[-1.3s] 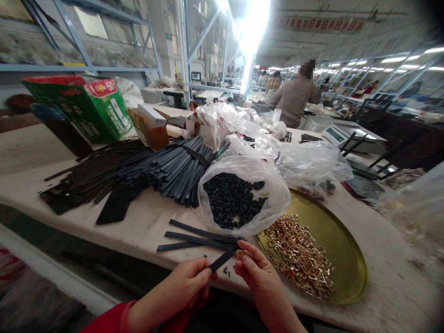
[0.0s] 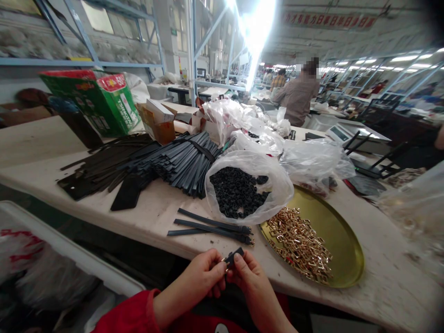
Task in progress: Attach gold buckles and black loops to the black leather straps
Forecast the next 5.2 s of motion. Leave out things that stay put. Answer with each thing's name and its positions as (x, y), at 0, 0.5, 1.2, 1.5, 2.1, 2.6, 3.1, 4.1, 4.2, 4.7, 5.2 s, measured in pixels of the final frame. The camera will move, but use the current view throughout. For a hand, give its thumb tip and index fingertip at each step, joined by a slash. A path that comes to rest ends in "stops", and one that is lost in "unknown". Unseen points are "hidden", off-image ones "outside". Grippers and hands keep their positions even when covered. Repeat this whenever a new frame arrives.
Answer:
black leather strap: (230, 260) (234, 250) (221, 230) (224, 234) (225, 255) (229, 253) (238, 261) (235, 268) (235, 270) (237, 288) (217, 226)
gold buckle: (226, 262) (226, 248) hidden hidden hidden (230, 252) (232, 258) (252, 261) (252, 265) (255, 282) hidden
small black loop: hidden hidden (242, 208) (236, 227) (238, 251) (235, 251) (237, 261) (238, 265) (238, 267) hidden hidden
left hand: (230, 263)/(224, 271) (227, 248)/(220, 256) (223, 230)/(220, 240) (226, 235)/(228, 245) (229, 257)/(228, 269) (227, 254)/(233, 246) (231, 259)/(226, 261) (242, 271)/(245, 271) (241, 274)/(244, 274) (240, 293)/(244, 295) (223, 233)/(222, 236)
right hand: (233, 256)/(231, 260) (231, 249)/(230, 256) (242, 211)/(242, 213) (237, 227)/(239, 235) (240, 247)/(242, 252) (237, 247)/(237, 251) (248, 252)/(238, 261) (243, 261)/(243, 266) (242, 263)/(241, 268) (246, 281)/(239, 282) (240, 237)/(239, 233)

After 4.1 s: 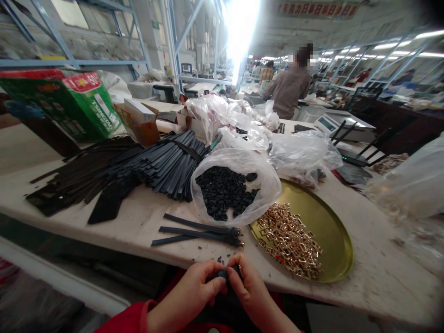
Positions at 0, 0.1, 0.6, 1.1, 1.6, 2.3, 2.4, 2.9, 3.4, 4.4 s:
black leather strap: (223, 276) (223, 278) (224, 297) (205, 231) (197, 219) stops
gold buckle: (239, 268) (239, 272) (240, 292) hidden hidden hidden hidden hidden hidden hidden
black leather strap: hidden hidden hidden hidden hidden (137, 273) (163, 288) (211, 239) (201, 225) (200, 230)
left hand: (226, 282)/(231, 280) (226, 285)/(230, 284) (224, 308)/(230, 307) (209, 240)/(209, 243) (182, 174)/(179, 172) (199, 261)/(197, 265) (206, 289)/(207, 298) (207, 251)/(210, 248) (202, 226)/(205, 236) (199, 234)/(206, 239)
right hand: (229, 269)/(229, 274) (228, 271)/(228, 276) (230, 293)/(224, 294) (226, 243)/(226, 238) (219, 236)/(217, 226) (225, 242)/(224, 250) (226, 244)/(228, 256) (219, 230)/(228, 244) (230, 204)/(227, 206) (229, 204)/(227, 204)

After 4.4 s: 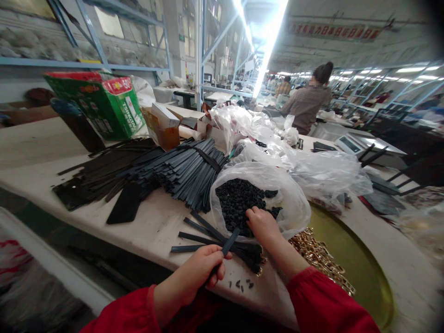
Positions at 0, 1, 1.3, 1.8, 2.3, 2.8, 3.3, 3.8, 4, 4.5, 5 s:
black leather strap: (225, 249) (213, 280) (242, 266) (246, 288) (242, 282) (243, 295) (240, 295) (250, 277) (251, 284) (257, 303) (258, 302)
small black loop: hidden hidden hidden (257, 273) (252, 277) (252, 298) (262, 285) (259, 274) (255, 281) (260, 304) (272, 297)
left hand: (226, 254)/(231, 259) (160, 265)/(159, 262) (215, 267)/(209, 260) (256, 296)/(260, 298) (254, 287)/(251, 291) (246, 298)/(242, 307) (241, 269)/(251, 301) (249, 281)/(247, 298) (247, 287)/(247, 303) (257, 309)/(256, 327) (254, 313)/(249, 330)
right hand: (251, 221)/(248, 220) (287, 299)/(289, 311) (276, 305)/(264, 288) (263, 274)/(258, 266) (257, 280)/(254, 288) (254, 302)/(251, 307) (266, 284)/(258, 287) (263, 273)/(260, 278) (259, 281)/(257, 285) (262, 309)/(258, 301) (271, 304)/(265, 298)

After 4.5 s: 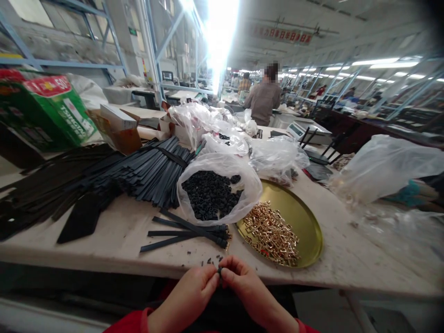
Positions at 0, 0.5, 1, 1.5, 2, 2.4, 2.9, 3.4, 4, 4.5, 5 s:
black leather strap: (219, 271) (218, 270) (223, 261) (223, 263) (224, 266) (225, 269) (217, 274) (225, 257) (226, 268) (207, 247) (201, 227)
small black loop: (220, 270) (228, 262) (208, 263) hidden hidden hidden hidden hidden hidden hidden hidden
gold buckle: hidden hidden hidden hidden (235, 258) (237, 258) (223, 265) (219, 261) (216, 271) hidden hidden
left hand: (218, 276)/(219, 290) (215, 279)/(212, 294) (214, 263)/(217, 259) unknown
right hand: (221, 273)/(220, 269) (226, 266)/(224, 264) (219, 263)/(217, 264) (268, 229)/(265, 229) (225, 269)/(227, 253) (245, 259)/(244, 252) (225, 271)/(227, 269) (228, 253)/(226, 263) (220, 271)/(223, 273) (225, 211)/(222, 214) (218, 208)/(217, 210)

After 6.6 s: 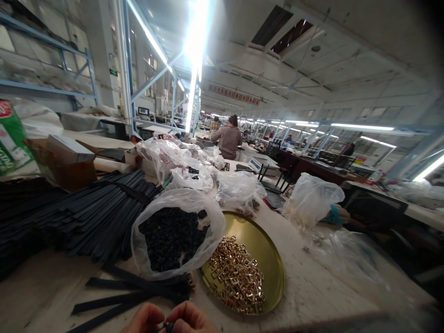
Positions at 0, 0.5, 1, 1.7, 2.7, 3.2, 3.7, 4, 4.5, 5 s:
black leather strap: (166, 327) outside outside outside outside outside outside outside outside outside
gold buckle: (164, 325) outside outside outside hidden hidden hidden hidden hidden hidden
small black loop: (169, 327) outside outside outside outside hidden hidden hidden outside hidden

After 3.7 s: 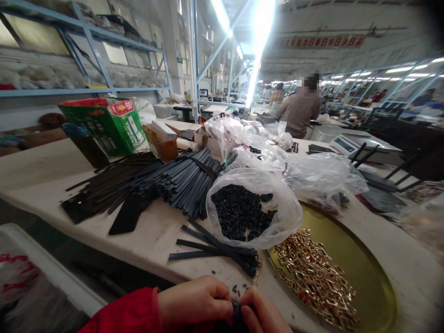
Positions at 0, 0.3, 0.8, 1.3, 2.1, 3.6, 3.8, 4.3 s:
black leather strap: (237, 312) (236, 301) (239, 293) (243, 328) (197, 260) (202, 244) stops
black leather strap: hidden hidden hidden hidden hidden (197, 281) (221, 260) (216, 269)
left hand: (232, 313)/(230, 329) (231, 302)/(227, 316) (234, 292)/(229, 309) (243, 332)/outside (230, 278)/(227, 271) (223, 298)/(223, 298) (219, 265)/(223, 270) (227, 260)/(231, 256)

